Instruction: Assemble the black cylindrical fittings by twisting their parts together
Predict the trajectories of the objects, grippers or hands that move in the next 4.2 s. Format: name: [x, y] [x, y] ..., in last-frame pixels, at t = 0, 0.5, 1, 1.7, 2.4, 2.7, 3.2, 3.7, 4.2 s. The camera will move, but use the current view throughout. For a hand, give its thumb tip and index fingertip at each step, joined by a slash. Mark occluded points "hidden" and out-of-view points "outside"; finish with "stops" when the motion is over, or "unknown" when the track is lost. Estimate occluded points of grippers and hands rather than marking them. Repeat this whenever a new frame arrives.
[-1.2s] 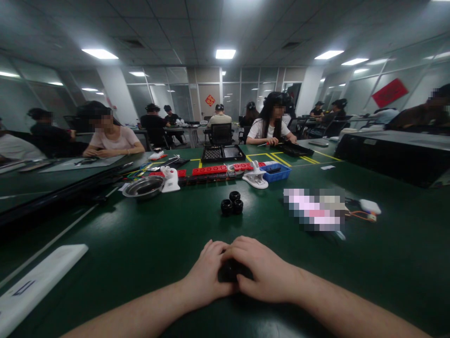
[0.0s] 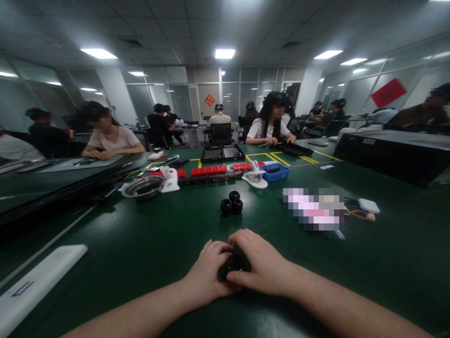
right hand: [233, 280]/[229, 253] [234, 277]/[224, 251] [235, 280]/[226, 261] [231, 276]/[232, 261] [242, 277]/[224, 265] [231, 274]/[236, 258] [230, 271]/[237, 256] [231, 277]/[234, 255] [229, 280]/[233, 255]

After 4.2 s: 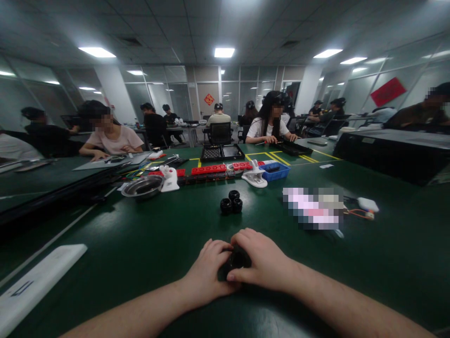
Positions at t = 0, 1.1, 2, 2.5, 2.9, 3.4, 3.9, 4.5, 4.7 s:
right hand: [230, 278]/[234, 253] [231, 274]/[233, 256] [231, 272]/[233, 254] [231, 271]/[234, 254] [232, 270]/[231, 254] [234, 268]/[231, 253] [232, 268]/[231, 252] [232, 272]/[233, 256] [239, 273]/[225, 260]

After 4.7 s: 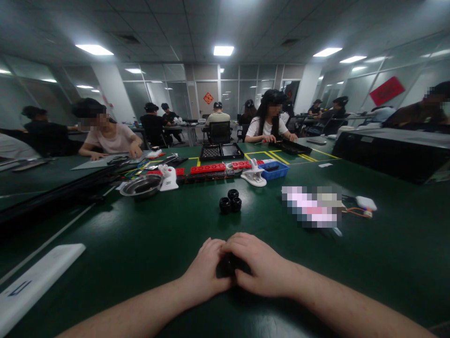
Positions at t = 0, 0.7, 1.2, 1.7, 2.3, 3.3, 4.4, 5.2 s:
right hand: [237, 272]/[224, 259] [230, 270]/[231, 252] [230, 271]/[232, 253] [233, 270]/[230, 256] [237, 272]/[226, 260] [238, 272]/[223, 260] [231, 270]/[229, 251] [238, 274]/[227, 259]

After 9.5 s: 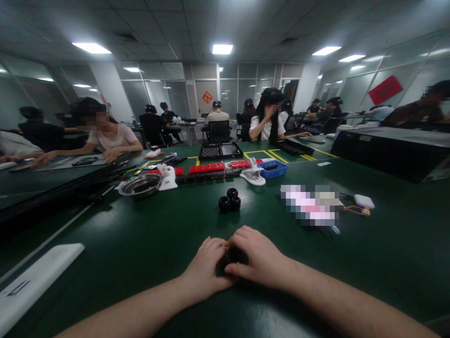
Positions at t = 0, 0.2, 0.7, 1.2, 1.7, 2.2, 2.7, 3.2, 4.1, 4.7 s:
right hand: [231, 270]/[229, 254] [237, 273]/[221, 260] [237, 275]/[221, 261] [237, 275]/[223, 259] [236, 276]/[223, 257] [234, 275]/[223, 256] [234, 273]/[225, 255] [229, 274]/[227, 252] [234, 274]/[223, 253] [230, 278]/[230, 253]

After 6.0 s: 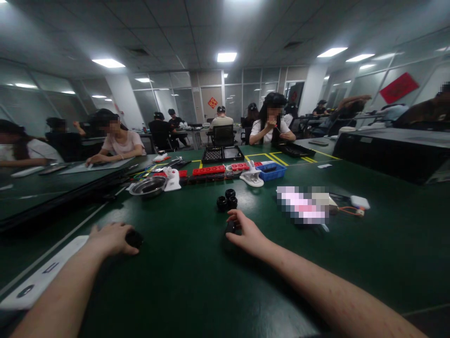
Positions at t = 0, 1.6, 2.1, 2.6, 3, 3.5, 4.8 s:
black threaded ring part: [233, 227] [228, 235] [229, 238] [229, 238] [226, 230] hidden [215, 246]
black cylindrical fitting: [230, 194] [230, 194] [230, 194] [230, 194] [230, 194] [230, 194] [227, 240]
right hand: [228, 235]/[228, 214] [223, 240]/[220, 233] [223, 242]/[221, 236] [223, 241]/[221, 237] [230, 225]/[228, 218] [229, 186]/[230, 184] [214, 251]/[223, 235]

